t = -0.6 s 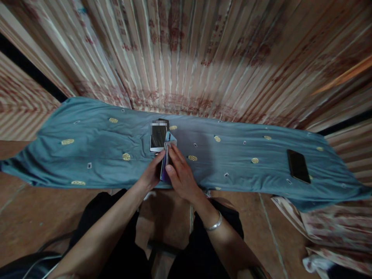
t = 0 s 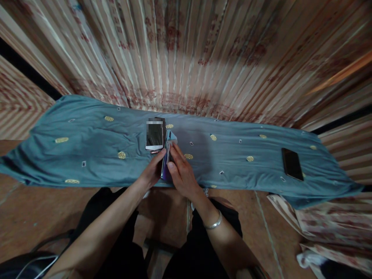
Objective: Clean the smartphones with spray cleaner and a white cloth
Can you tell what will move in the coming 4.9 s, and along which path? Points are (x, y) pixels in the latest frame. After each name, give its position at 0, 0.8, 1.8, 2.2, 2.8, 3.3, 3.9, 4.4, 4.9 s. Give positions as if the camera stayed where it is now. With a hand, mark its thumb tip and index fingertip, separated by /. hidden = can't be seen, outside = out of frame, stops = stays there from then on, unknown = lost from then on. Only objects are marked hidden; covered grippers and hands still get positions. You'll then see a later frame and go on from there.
blue-purple gradient smartphone: (167, 156) (172, 159) (169, 149) (171, 149) (172, 150) (170, 145) (169, 143) stops
small white cloth: (172, 143) (180, 141) (175, 144) (176, 146) (175, 148) (168, 147) (165, 151) (163, 157) (169, 157)
left hand: (167, 148)/(172, 148) (172, 152)/(179, 147) (164, 142)/(172, 139) (167, 141)/(176, 140) (170, 142)/(177, 140) (167, 141)/(171, 143) (165, 139)/(170, 144) (165, 136)/(169, 145) (161, 136)/(169, 139)
right hand: (167, 164)/(167, 143) (180, 149)/(177, 137) (179, 152)/(173, 141) (182, 152)/(175, 142) (178, 156)/(172, 145) (170, 162)/(163, 146) (168, 164)/(160, 151) (165, 166)/(158, 158) (169, 165)/(163, 156)

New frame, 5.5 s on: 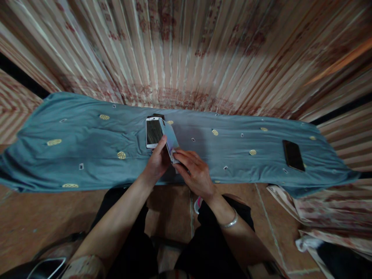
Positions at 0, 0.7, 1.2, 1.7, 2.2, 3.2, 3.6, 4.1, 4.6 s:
blue-purple gradient smartphone: (170, 140) (168, 139) (174, 143) (178, 146) (182, 150) (190, 162) (189, 163) hidden hidden
small white cloth: (175, 155) (182, 154) (186, 153) (187, 152) (192, 146) (197, 139) (195, 136) stops
left hand: (166, 136)/(173, 141) (159, 131)/(170, 131) (168, 137)/(178, 140) (174, 141)/(178, 145) (178, 143)/(187, 142) (188, 153)/(194, 157) (188, 153)/(192, 158) unknown
right hand: (175, 164)/(168, 155) (181, 162)/(177, 154) (185, 155)/(182, 151) (187, 154)/(183, 150) (191, 149)/(186, 146) (198, 143)/(193, 136) (198, 145)/(191, 133) (192, 152)/(182, 140) (191, 152)/(182, 139)

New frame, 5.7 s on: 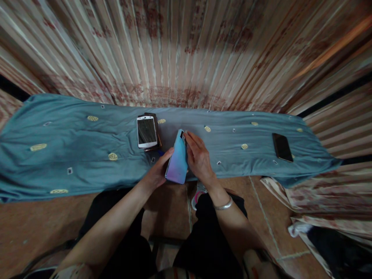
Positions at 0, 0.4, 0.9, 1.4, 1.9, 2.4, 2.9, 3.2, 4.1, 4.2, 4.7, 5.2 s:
blue-purple gradient smartphone: (178, 157) (179, 157) (178, 158) (177, 157) (177, 155) (178, 152) (174, 151) stops
small white cloth: (186, 134) (187, 133) (186, 134) (187, 132) (184, 132) (186, 132) (182, 132) (181, 131) stops
left hand: (177, 149)/(181, 153) (178, 149)/(181, 153) (177, 149)/(181, 153) (176, 146)/(180, 150) (175, 145)/(180, 149) (176, 144)/(180, 148) (170, 144)/(175, 151) stops
right hand: (188, 146)/(181, 132) (189, 146)/(181, 132) (189, 147)/(181, 132) (187, 148)/(179, 134) (187, 147)/(179, 132) (186, 146)/(179, 132) (182, 148)/(176, 133) (181, 148)/(175, 133) (180, 148)/(174, 132) stops

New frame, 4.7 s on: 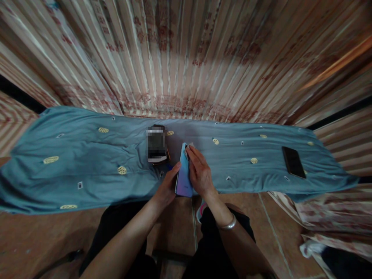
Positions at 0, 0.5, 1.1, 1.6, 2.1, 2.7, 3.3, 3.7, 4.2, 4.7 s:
blue-purple gradient smartphone: (184, 170) (185, 170) (184, 169) (183, 169) (180, 169) (181, 174) (181, 176) (181, 177) (180, 175) (177, 172)
small white cloth: (191, 146) (190, 146) (190, 146) (188, 146) (185, 147) (184, 148) stops
left hand: (180, 163)/(186, 168) (180, 163)/(186, 166) (181, 163)/(185, 166) (179, 161)/(185, 166) (178, 161)/(183, 162) (179, 165)/(183, 169) (181, 168)/(181, 178) (183, 169)/(181, 181) (179, 168)/(182, 180) (173, 165)/(177, 176)
right hand: (190, 162)/(185, 147) (189, 164)/(183, 148) (189, 164)/(182, 149) (188, 164)/(181, 150) (185, 167)/(177, 152) (185, 165)/(178, 150) (185, 166)/(176, 152) (185, 165)/(177, 151) (189, 161)/(183, 145) (186, 163)/(180, 147)

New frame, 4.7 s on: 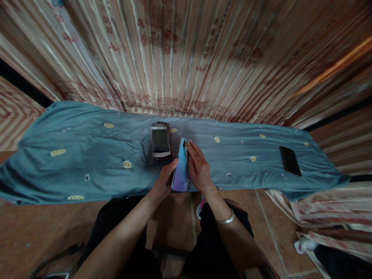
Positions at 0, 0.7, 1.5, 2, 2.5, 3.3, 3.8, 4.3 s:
blue-purple gradient smartphone: (181, 166) (178, 163) (173, 160) (171, 159) (170, 159) (175, 162) (170, 155) (167, 152)
small white cloth: (187, 146) (185, 145) (180, 148) (177, 150) (176, 150) (179, 147) (168, 156) (163, 163)
left hand: (178, 159)/(181, 170) (174, 157)/(179, 164) (172, 155)/(172, 162) (169, 153)/(170, 160) (168, 153)/(170, 158) (173, 157)/(175, 162) (166, 150)/(172, 154) (163, 147)/(171, 159)
right hand: (190, 158)/(184, 143) (186, 160)/(181, 144) (182, 163)/(175, 148) (180, 165)/(172, 151) (180, 167)/(171, 152) (179, 165)/(173, 148) (174, 172)/(163, 156) (166, 179)/(156, 165)

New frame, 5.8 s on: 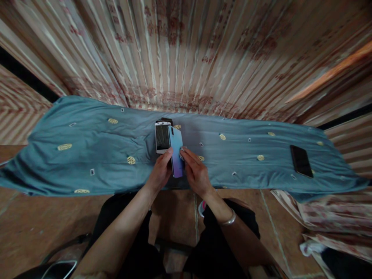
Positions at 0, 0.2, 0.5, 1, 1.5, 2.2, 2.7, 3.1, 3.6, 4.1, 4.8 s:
blue-purple gradient smartphone: (177, 152) (181, 156) (185, 160) (187, 159) (185, 156) (181, 150) (178, 145) (178, 145) (180, 147) (186, 149) (187, 153)
small white cloth: (182, 152) (185, 148) (190, 142) (192, 143) (190, 146) (187, 151) (189, 157) (185, 161) (184, 165) (192, 161) (200, 156)
left hand: (176, 148)/(180, 153) (180, 152)/(183, 158) (185, 156)/(184, 165) (186, 155)/(185, 163) (183, 151)/(187, 156) (177, 143)/(184, 147) (171, 138)/(182, 141) (172, 138)/(183, 144) (181, 145)/(182, 146) (191, 152)/(187, 146) (181, 146)/(187, 148)
right hand: (187, 163)/(178, 150) (188, 159)/(182, 145) (192, 155)/(186, 140) (194, 151)/(189, 138) (192, 153)/(187, 142) (191, 158)/(183, 148) (193, 165)/(185, 154) (189, 171)/(180, 162) (186, 172)/(180, 160) (192, 165)/(188, 154) (196, 157)/(194, 154)

